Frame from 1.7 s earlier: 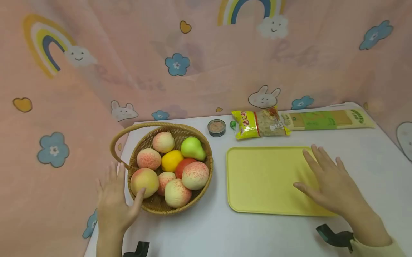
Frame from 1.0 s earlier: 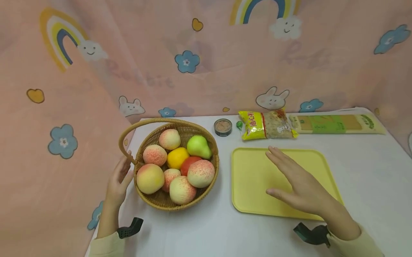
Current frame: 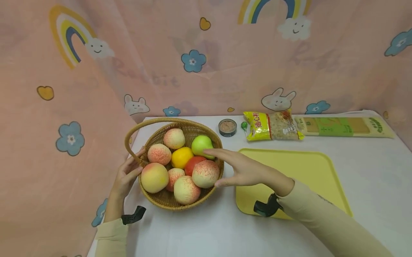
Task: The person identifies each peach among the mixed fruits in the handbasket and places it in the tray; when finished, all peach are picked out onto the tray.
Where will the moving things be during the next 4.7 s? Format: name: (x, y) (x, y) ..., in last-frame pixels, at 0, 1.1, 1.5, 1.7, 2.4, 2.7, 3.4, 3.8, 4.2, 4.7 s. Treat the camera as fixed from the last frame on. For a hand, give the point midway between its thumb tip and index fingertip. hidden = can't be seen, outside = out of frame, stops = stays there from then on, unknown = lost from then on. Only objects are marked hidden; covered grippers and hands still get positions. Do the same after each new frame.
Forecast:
pink speckled peach: (205, 173) (206, 174) (205, 173) (207, 172) (254, 162) (257, 161) (253, 159) stops
right hand: (215, 167) (210, 172) (208, 173) (209, 171) (255, 159) (257, 157) (254, 157) (257, 151) (249, 154) (210, 160)

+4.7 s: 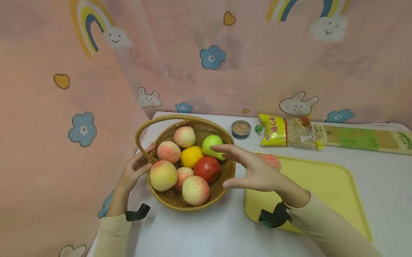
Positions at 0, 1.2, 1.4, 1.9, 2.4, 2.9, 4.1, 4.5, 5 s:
smooth yellow peach: (163, 176) (163, 176) (163, 176) (164, 177) (166, 178) (166, 170) (278, 167) (304, 170) (305, 169)
right hand: (223, 164) (171, 162) (170, 165) (171, 170) (173, 176) (173, 168) (287, 164) (312, 166) (312, 167)

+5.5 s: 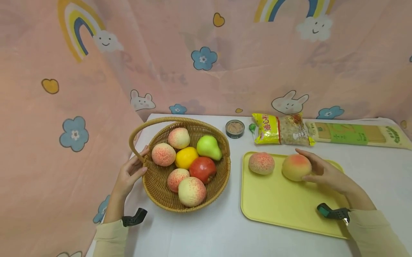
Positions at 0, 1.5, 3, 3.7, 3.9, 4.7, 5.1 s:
pink speckled peach: (164, 154) (164, 154) (164, 154) (163, 155) (163, 156) (164, 159) (182, 166)
right hand: (303, 163) (218, 162) (170, 156) (169, 155) (167, 155) (168, 156) (187, 161)

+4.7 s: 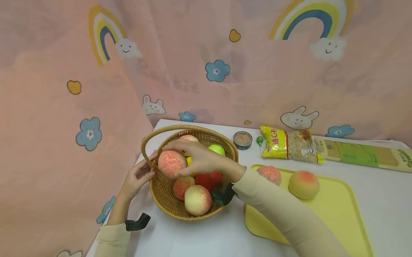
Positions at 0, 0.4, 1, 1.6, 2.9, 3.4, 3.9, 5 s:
pink speckled peach: (173, 163) (191, 171) (275, 185) (345, 187) (341, 190) stops
right hand: (176, 161) (195, 168) (281, 184) (350, 183) (354, 179) (324, 180) (255, 185) (186, 141)

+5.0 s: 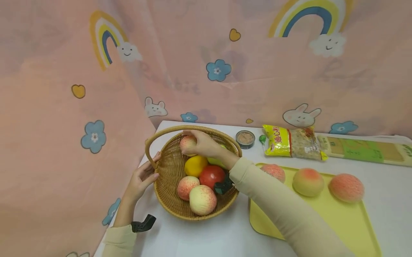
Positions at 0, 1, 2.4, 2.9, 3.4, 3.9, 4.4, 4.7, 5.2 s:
pink speckled peach: (189, 145) (191, 146) (212, 174) (263, 195) (275, 209) stops
right hand: (189, 141) (192, 144) (218, 171) (270, 191) (280, 204) (280, 206) (276, 195) (251, 192) (213, 187)

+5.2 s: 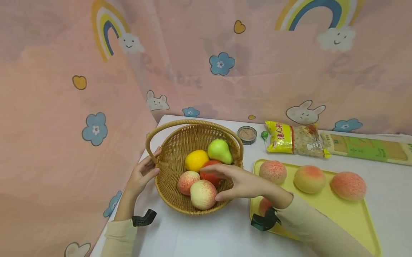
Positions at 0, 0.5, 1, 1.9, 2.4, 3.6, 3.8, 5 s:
cream and pink speckled peach: (203, 195) (204, 195) (200, 197) (197, 199) (197, 195) (241, 185) (270, 187) (317, 216)
right hand: (214, 182) (209, 187) (207, 191) (203, 196) (202, 194) (247, 182) (276, 184) (320, 207)

